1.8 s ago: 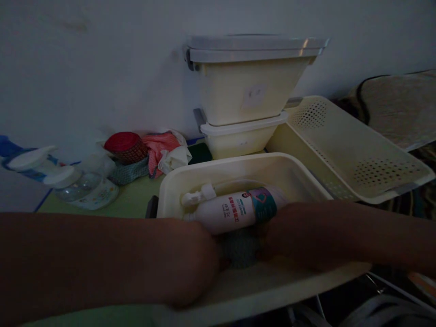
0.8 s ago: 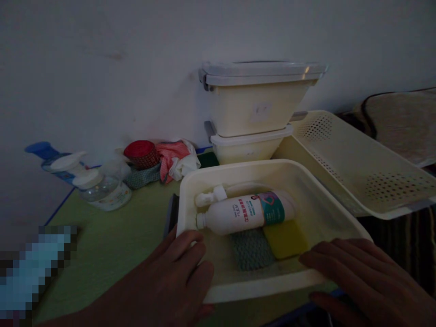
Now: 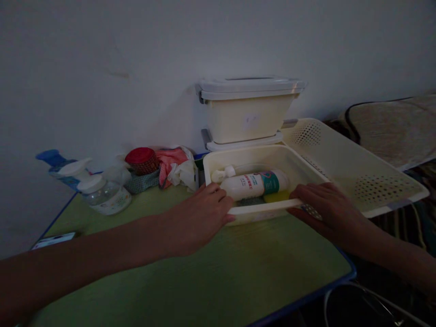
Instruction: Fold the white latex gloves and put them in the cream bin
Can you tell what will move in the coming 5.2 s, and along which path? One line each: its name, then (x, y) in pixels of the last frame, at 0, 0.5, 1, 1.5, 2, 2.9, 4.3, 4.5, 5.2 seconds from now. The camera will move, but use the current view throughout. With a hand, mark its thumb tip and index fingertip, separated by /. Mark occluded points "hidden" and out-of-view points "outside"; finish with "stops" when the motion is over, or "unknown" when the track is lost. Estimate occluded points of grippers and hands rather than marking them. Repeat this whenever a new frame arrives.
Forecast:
open cream plastic bin: (262, 184) (263, 181) (262, 177) (266, 175) stops
white latex glove: (184, 174) (184, 174) (184, 174) (184, 174) (182, 170) (159, 195) (159, 221) (159, 225) (136, 244)
left hand: (235, 215)/(226, 216) (236, 213)/(226, 210) (210, 229)/(217, 201) (162, 194)/(153, 171) (151, 190)/(159, 183) (147, 183)/(150, 183) (133, 193)/(123, 201) (130, 195)/(121, 191) (130, 208)/(143, 202)
right hand: (289, 205)/(290, 204) (287, 206)/(290, 203) (287, 210)/(281, 195) (169, 242)/(166, 236) (178, 190)/(168, 176) (158, 195)/(165, 194) (134, 221)/(141, 201) (150, 203)/(150, 196) (167, 212)/(158, 214)

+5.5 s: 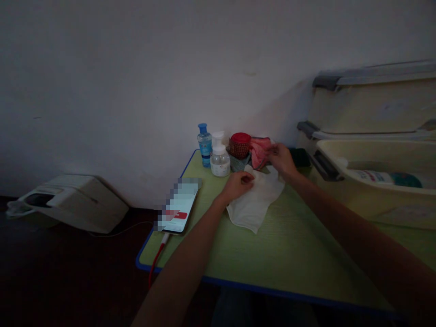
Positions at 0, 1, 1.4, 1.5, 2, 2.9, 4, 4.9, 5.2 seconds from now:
pink cloth with grey trim: (260, 151) (259, 152) (261, 142) (262, 139) (256, 158) (256, 179) hidden (258, 195) (259, 193)
white fabric glove: hidden (262, 139) (276, 130) (278, 127) (279, 133) (281, 153) (276, 162) (260, 188) (261, 183)
left hand: (251, 184)/(254, 180) (250, 182)/(253, 182) (251, 181)/(253, 182) (251, 181)/(253, 182) (255, 178)/(252, 168) (244, 164)/(242, 164) unknown
right hand: (267, 156)/(265, 150) (259, 144)/(263, 143) (262, 133)/(262, 133) (261, 132)/(261, 132) unknown

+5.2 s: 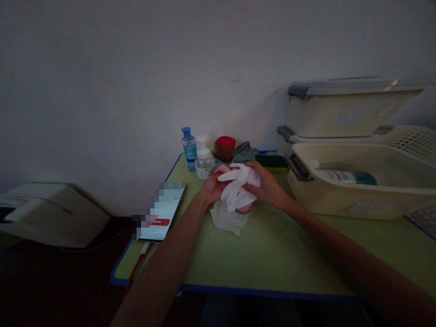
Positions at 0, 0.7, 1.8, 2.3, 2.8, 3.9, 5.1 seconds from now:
white latex glove: hidden hidden hidden (221, 106) (236, 83) (277, 145) (253, 145)
pink cloth with grey trim: (240, 195) (253, 151) (263, 156) stops
white fabric glove: (239, 185) (243, 154) stops
left hand: (228, 173)/(226, 170) (233, 172)/(234, 172) (233, 174)/(234, 172) (233, 173)/(234, 173) (244, 190)/(242, 182) (268, 212)/(261, 191) (236, 94)/(232, 95)
right hand: (245, 183)/(242, 166) (246, 156)/(245, 151) unknown

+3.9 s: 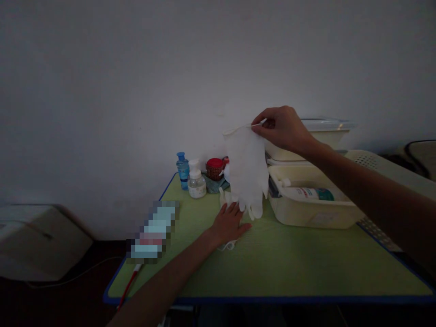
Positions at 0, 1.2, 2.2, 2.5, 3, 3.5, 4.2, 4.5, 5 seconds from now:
white latex glove: (230, 218) (230, 218) (227, 217) (228, 211) (229, 183) (240, 161) (224, 257) stops
white latex glove: (247, 171) (230, 171) (245, 162) (260, 164) (273, 155) (276, 161) (256, 180) (256, 239) (255, 237)
left hand: (250, 225)/(245, 207) (217, 134)/(215, 135) (222, 257)/(223, 241) (221, 239)/(223, 237) (225, 135)/(227, 139) (244, 126)/(244, 129) (245, 137)/(244, 125) (250, 144)/(245, 135) (252, 247)/(248, 235)
right hand: (254, 129)/(251, 129) (248, 134)/(254, 132) (260, 119)/(264, 114) (264, 119)/(270, 114) (284, 103)/(286, 104) (285, 124)/(287, 112) (259, 134)/(257, 118) (250, 138)/(248, 127) (267, 229)/(257, 228)

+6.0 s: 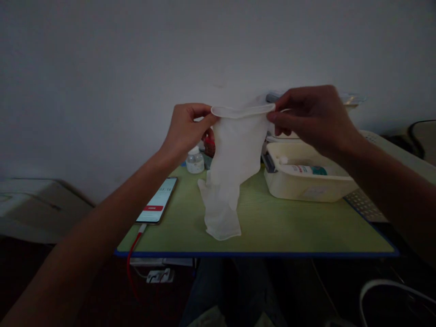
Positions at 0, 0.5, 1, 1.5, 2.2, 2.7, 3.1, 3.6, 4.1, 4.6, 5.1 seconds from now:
white latex glove: (221, 211) (221, 211) (221, 211) (221, 211) (214, 195) (215, 196) (215, 194) (217, 190) (218, 191) (216, 191) (215, 194)
white latex glove: (238, 147) (218, 160) (217, 200) (219, 201) (218, 201) (218, 201) (218, 200) stops
left hand: (219, 111)/(220, 120) (211, 109)/(210, 116) (206, 219)/(213, 223) (203, 227)/(212, 231) (212, 234)/(215, 237) (213, 239)/(215, 231) (209, 227)/(213, 228) (210, 216)/(212, 219) (209, 214)/(210, 219) (207, 214)/(209, 220) (208, 216)/(215, 220)
right hand: (266, 117)/(274, 118) (241, 121)/(248, 115) (243, 221)/(238, 226) (245, 227)/(239, 232) (239, 231)/(234, 236) (238, 241)/(233, 236) (237, 227)/(232, 231) (239, 219)/(233, 221) (240, 220)/(232, 219) (239, 222)/(233, 222) (241, 222)/(226, 220)

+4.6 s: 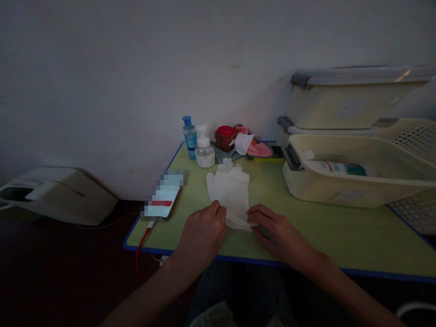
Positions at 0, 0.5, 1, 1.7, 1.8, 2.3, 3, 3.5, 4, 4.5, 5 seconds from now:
white latex glove: (230, 195) (230, 196) (230, 197) (230, 197) (229, 197) (229, 195) (230, 194) (232, 179) (239, 152) (245, 146) (254, 146)
white latex glove: (230, 195) (230, 196) (230, 197) (230, 196) (229, 196) (229, 195) (230, 194) (232, 180) (239, 152) (247, 145) (256, 145)
left hand: (218, 215)/(220, 221) (218, 217)/(226, 220) (217, 222)/(225, 225) (217, 224)/(228, 225) (216, 223)/(227, 223) (214, 221)/(222, 221) (214, 216)/(215, 219) (213, 168)/(218, 165) (219, 131)/(225, 134) (228, 100)/(234, 101) (233, 88)/(241, 86)
right hand: (254, 225)/(246, 225) (256, 227)/(238, 223) (257, 228)/(239, 224) (258, 229)/(229, 217) (258, 228)/(231, 218) (256, 220)/(247, 223) (257, 221)/(253, 221) (260, 171)/(258, 173) (270, 128)/(262, 129) (279, 104)/(276, 103) (289, 82)/(289, 84)

